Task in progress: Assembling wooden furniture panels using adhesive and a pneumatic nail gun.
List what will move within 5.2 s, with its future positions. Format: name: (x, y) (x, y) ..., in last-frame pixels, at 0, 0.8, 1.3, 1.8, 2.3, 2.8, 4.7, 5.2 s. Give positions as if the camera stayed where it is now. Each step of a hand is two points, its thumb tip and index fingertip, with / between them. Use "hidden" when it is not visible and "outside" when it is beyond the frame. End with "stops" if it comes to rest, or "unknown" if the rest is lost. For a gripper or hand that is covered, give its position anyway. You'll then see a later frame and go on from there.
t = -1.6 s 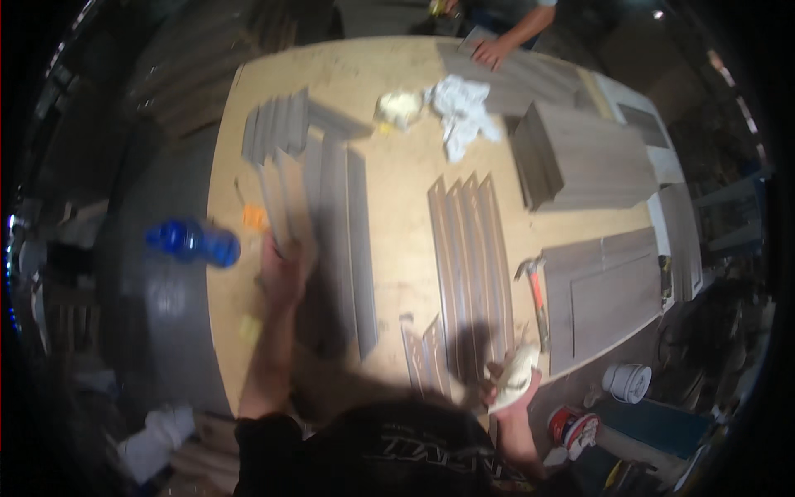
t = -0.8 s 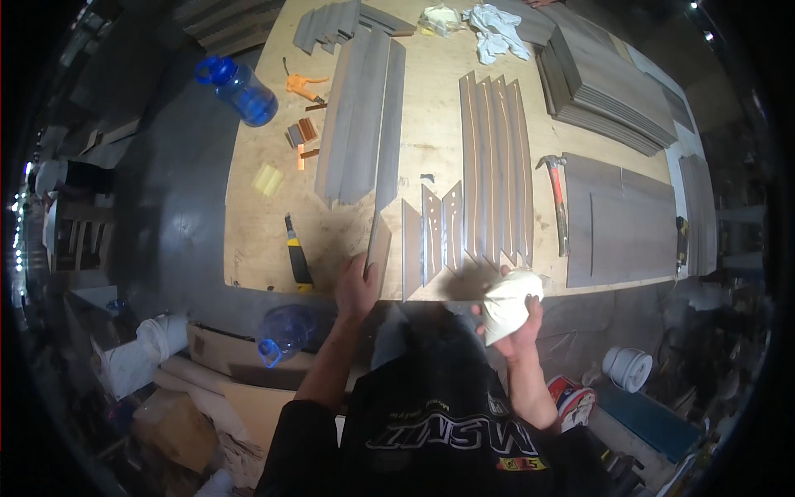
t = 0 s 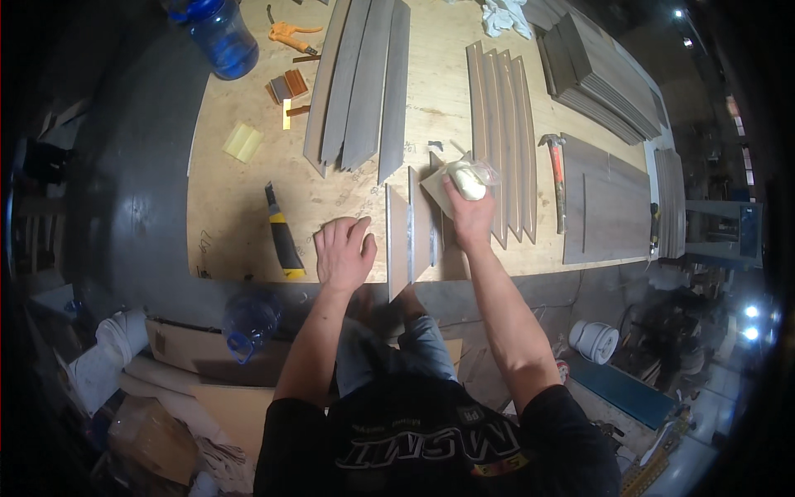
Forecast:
white plastic glue bag: (460, 184) (462, 253) (455, 248) (441, 202) (440, 266) (442, 285) (316, 214) (306, 249)
right hand: (445, 179)/(455, 173) (448, 253)/(459, 246) (442, 247)/(454, 238) (425, 202)/(442, 191) (424, 268)/(441, 253) (433, 286)/(442, 278) (331, 226)/(326, 200) (333, 249)/(308, 218)

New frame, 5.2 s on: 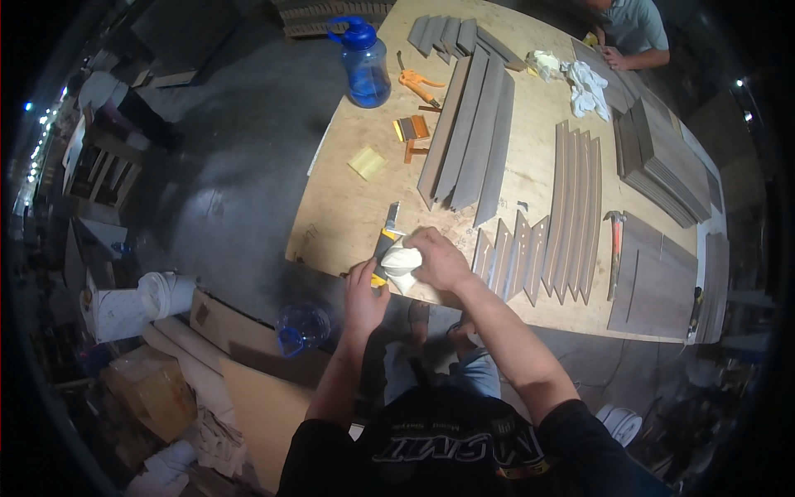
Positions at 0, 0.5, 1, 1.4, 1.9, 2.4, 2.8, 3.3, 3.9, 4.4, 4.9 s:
long mitred wooden strip: (591, 219) (591, 219) (591, 219) (591, 219) (591, 237) (675, 233) (665, 289) (665, 276) (665, 275) (657, 272) (657, 270)
left hand: (385, 285)/(374, 259) (379, 289)/(369, 260) (420, 290)/(419, 282) (567, 337)/(573, 330) (580, 270)/(578, 269) (664, 285)/(665, 259) (658, 291)/(664, 276) (653, 281)/(656, 266) (649, 277)/(651, 261) (620, 254)/(610, 239) (616, 254)/(605, 247)
right hand: (421, 271)/(406, 240) (420, 279)/(426, 244) (494, 381)/(499, 364) (570, 314)/(582, 301) (594, 338)/(591, 332) (627, 336)/(634, 322) (686, 297)/(688, 295) (680, 282)/(681, 279) stops

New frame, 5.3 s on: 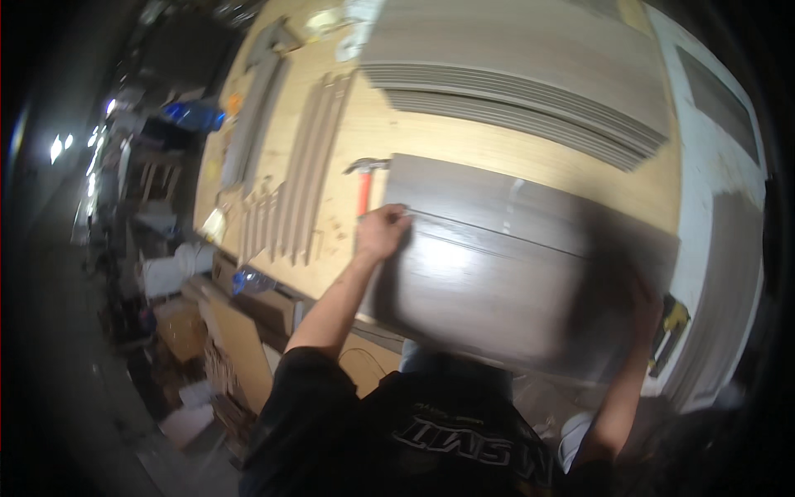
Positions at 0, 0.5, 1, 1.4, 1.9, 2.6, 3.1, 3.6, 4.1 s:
long mitred wooden strip: (499, 242) (518, 249) (518, 249) (518, 249) (518, 249) (518, 249) (518, 249) (544, 239) (543, 248)
short mitred wooden strip: (268, 223) (268, 223) (268, 223) (268, 223) (268, 223) (315, 240) (441, 350) (628, 318) (627, 309)
left hand: (407, 219)/(398, 210) (274, 272)/(274, 267) (387, 319)/(395, 299) (382, 361)/(383, 357) (286, 266)/(279, 265) (298, 290)/(303, 286) (388, 318)/(402, 323) (600, 284)/(617, 260) (594, 283)/(610, 262)
right hand: (636, 284)/(639, 275) (600, 319)/(609, 312) (423, 326)/(430, 306) (431, 306)/(441, 286) (402, 342)/(405, 329) (319, 283)/(293, 273) (462, 349)/(456, 346) (602, 324)/(624, 318) (604, 310)/(624, 303)

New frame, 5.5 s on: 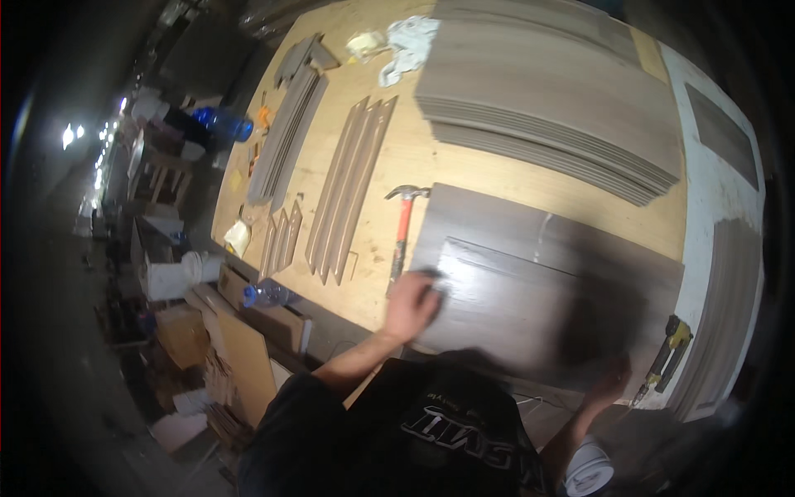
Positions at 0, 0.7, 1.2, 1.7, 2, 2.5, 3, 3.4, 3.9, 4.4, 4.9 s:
long mitred wooden strip: (363, 189) (374, 179) (382, 235) (527, 368) (549, 367) (541, 366) (544, 366) (575, 377) (558, 385) stops
left hand: (436, 293)/(433, 282) (368, 254)/(357, 242) (397, 345)/(411, 325) (464, 356)/(485, 329) (490, 359)/(504, 335) (488, 359)/(504, 334) (489, 359)/(509, 339) (546, 377)/(575, 354) (570, 384)/(607, 373) (575, 380)/(604, 378) (574, 380)/(603, 379)
right hand: (611, 360)/(622, 353) (385, 276)/(395, 262) (412, 312)/(431, 284) (535, 387)/(556, 372) (551, 382)/(570, 368) (550, 380)/(569, 365) (552, 381)/(571, 366) (612, 364)/(615, 358) (595, 402)/(594, 397) (588, 396)/(590, 393) (663, 332)/(678, 323)

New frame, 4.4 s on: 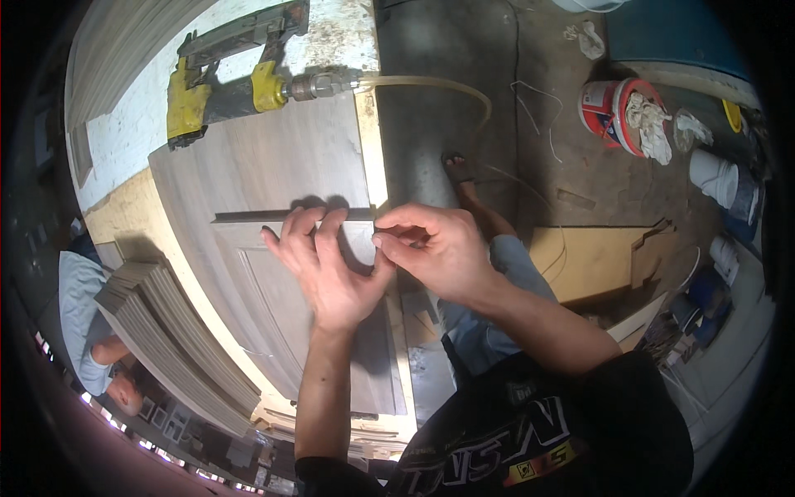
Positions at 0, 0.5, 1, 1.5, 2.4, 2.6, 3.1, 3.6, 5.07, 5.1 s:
long mitred wooden strip: (251, 311) (251, 311) (251, 311) (251, 311) (251, 311) (251, 311) (256, 313) (297, 338) (313, 303) (313, 301)
short mitred wooden strip: (292, 230) (286, 226) (294, 239) (297, 235) (301, 236) (299, 235) (296, 237) (367, 263) (412, 265) (410, 263)
long mitred wooden strip: (379, 317) (377, 314) (390, 332) (400, 319) (407, 316) (405, 318) (398, 333) hidden (322, 392) (321, 388)
grey wood-grain centre panel: (311, 319) (311, 319) (311, 319) (311, 319) (311, 319) (311, 319) (316, 324) (344, 348) (337, 340) (335, 338)
yellow pneumatic nail gun: (234, 81) (240, 70) (512, 196) (469, 270) (469, 269) (466, 268) (522, 244) (524, 161) (234, 85) (234, 85)
left hand: (380, 246)/(342, 209) (380, 247)/(347, 208) (382, 259)/(354, 228) (380, 263)/(355, 232) (386, 263)/(360, 233) (385, 263)/(358, 232) (386, 264)/(362, 233) (385, 255)/(332, 248) (367, 237)/(339, 232) (368, 237)/(340, 232)
right hand: (382, 241)/(380, 228) (217, 126)/(188, 111) (503, 265)/(496, 137) (478, 314)/(453, 244) (475, 309)/(454, 246) (473, 307)/(446, 245) (536, 289)/(517, 207) (553, 204)/(501, 133) (382, 227)/(375, 200) (390, 233)/(384, 208)

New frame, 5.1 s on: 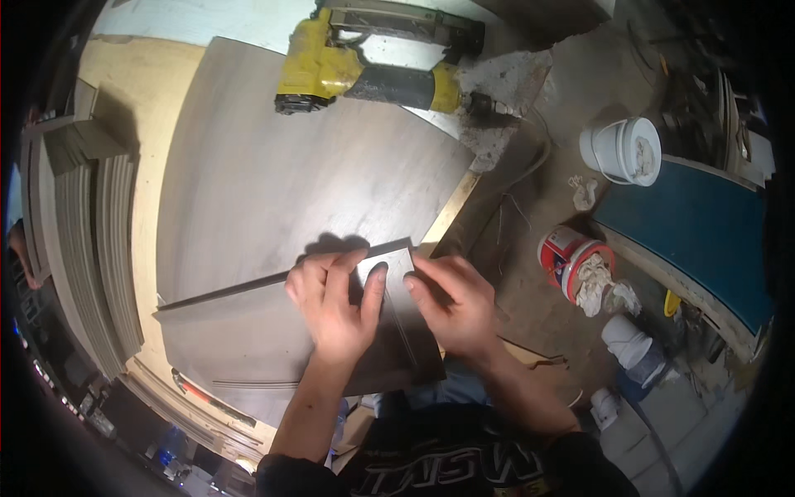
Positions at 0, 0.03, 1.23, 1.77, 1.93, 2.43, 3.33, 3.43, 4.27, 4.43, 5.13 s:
long mitred wooden strip: (267, 293) (267, 289) (291, 298) (297, 294) (304, 289) (310, 284) (304, 295) (295, 304) (253, 317) (282, 314) (243, 263)
short mitred wooden strip: (417, 317) (416, 315) (422, 331) (421, 334) (424, 335) (430, 332) (422, 336) (423, 340) (429, 329) (460, 363) (373, 154)
long mitred wooden strip: (273, 395) (273, 391) (312, 391) (330, 380) (345, 372) (344, 377) (342, 384) (330, 396) (302, 382) (297, 383) (356, 324)
grey wood-grain centre panel: (283, 343) (281, 339) (312, 343) (321, 336) (325, 332) (329, 331) (326, 340) (316, 347) (287, 351) (299, 353) (298, 298)
yellow pneumatic nail gun: (366, 60) (366, 60) (373, 78) (517, 273) (485, 290) (478, 285) (543, 259) (582, 240) (395, 58) stops
left hand: (378, 272)/(358, 254) (379, 272)/(359, 254) (411, 291)/(375, 259) (406, 293)/(375, 265) (408, 293)/(370, 269) (421, 295)/(367, 272) (406, 291)/(374, 268) (407, 289)/(379, 264) (379, 375)/(355, 372) (390, 394)/(363, 387) (226, 340)/(217, 324)
right hand: (408, 275)/(415, 250) (409, 282)/(415, 259) (363, 110)/(323, 46) (544, 304)/(502, 239) (504, 323)/(463, 268) (499, 321)/(455, 264) (558, 301)/(520, 233) (585, 288)/(559, 198) (371, 284)/(364, 266) (426, 310)/(422, 296) (340, 416)/(341, 401)

